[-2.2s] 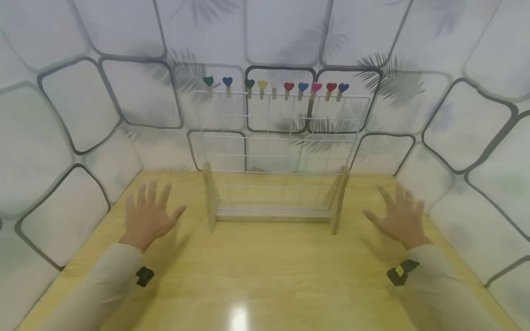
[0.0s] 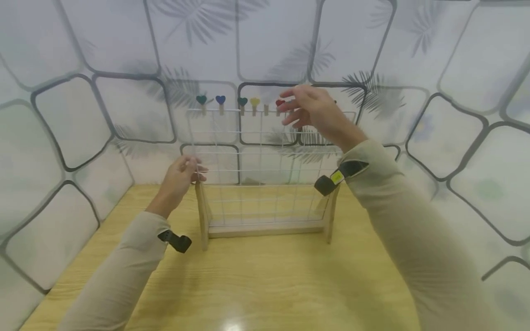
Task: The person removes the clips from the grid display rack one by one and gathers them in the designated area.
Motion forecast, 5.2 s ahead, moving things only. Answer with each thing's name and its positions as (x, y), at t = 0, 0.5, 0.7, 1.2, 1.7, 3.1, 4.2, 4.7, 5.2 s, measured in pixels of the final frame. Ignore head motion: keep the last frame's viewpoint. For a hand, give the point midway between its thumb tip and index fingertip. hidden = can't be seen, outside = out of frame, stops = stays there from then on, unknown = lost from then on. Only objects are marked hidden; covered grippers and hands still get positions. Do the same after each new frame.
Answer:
green heart clip: (202, 103) (202, 103) (202, 103) (202, 103) (202, 104) (276, 116) (349, 177) (349, 204) (350, 225)
left hand: (201, 162) (201, 165) (200, 165) (197, 169) (195, 172) (196, 170) (199, 173) (202, 173) (203, 172)
right hand: (285, 94) (249, 84) (234, 83) (205, 87) (199, 102) (274, 110) (347, 172) (349, 199) (347, 220)

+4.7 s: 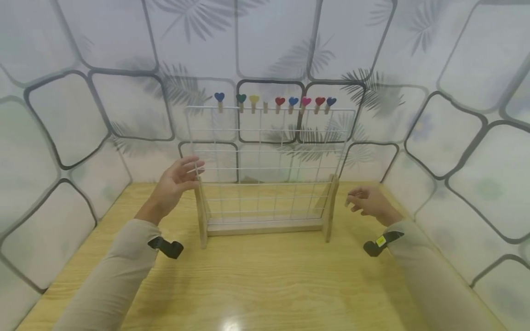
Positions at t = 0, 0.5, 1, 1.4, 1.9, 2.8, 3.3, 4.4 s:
green heart clip: (347, 202) (347, 223) (345, 232) stops
right hand: (347, 196) (345, 217) (343, 228) (346, 215) (352, 174) (337, 106) (304, 86) (222, 85)

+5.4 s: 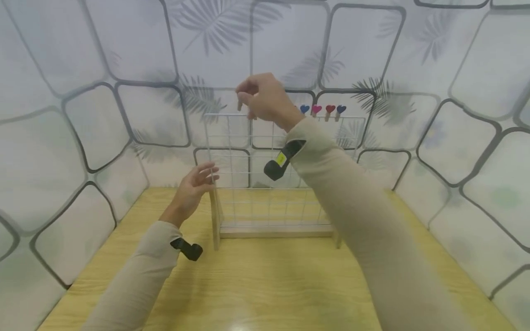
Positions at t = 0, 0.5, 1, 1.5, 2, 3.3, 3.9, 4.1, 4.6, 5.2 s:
blue heart clip: (240, 102) (287, 116) (330, 136) (348, 160) (365, 186) (364, 235) stops
right hand: (238, 96) (286, 108) (328, 131) (346, 156) (363, 181) (364, 228) (370, 170) (372, 144) (327, 93) (259, 101)

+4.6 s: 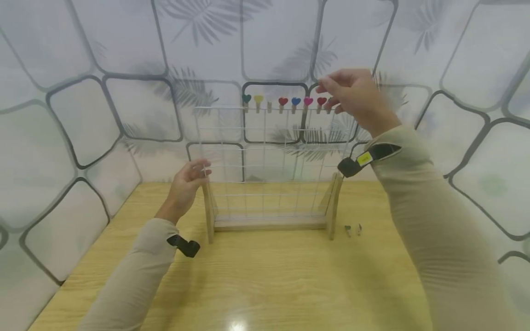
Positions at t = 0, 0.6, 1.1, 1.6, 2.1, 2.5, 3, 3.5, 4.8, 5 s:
green heart clip: (247, 102) (247, 102) (247, 104) (246, 101) (273, 118) (306, 144) (342, 176) (358, 206) (365, 228) (365, 228)
right hand: (319, 86) (250, 94) (243, 99) (247, 96) (275, 113) (307, 140) (341, 173) (357, 202) (366, 207) (361, 190)

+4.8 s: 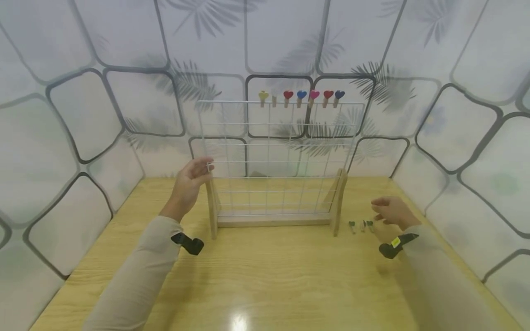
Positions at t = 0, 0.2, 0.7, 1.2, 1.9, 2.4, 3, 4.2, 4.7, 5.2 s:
yellow heart clip: (263, 97) (263, 97) (263, 97) (263, 97) (263, 97) (263, 99) (267, 103) (348, 163) (364, 184) (374, 211)
right hand: (371, 204) (367, 187) (351, 154) (326, 126) (282, 89) (261, 96) (269, 96) (350, 158) (363, 181) (373, 205)

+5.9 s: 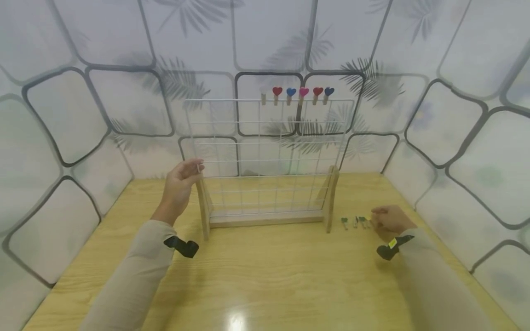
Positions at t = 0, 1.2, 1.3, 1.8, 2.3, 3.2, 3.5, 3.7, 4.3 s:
plain wooden clip: (263, 98) (263, 98) (263, 98) (263, 98) (265, 99) (320, 140) (339, 161) (351, 175) (371, 207)
right hand: (371, 213) (308, 119) (300, 112) (268, 79) (263, 90) (320, 134) (340, 156) (353, 168) (372, 200)

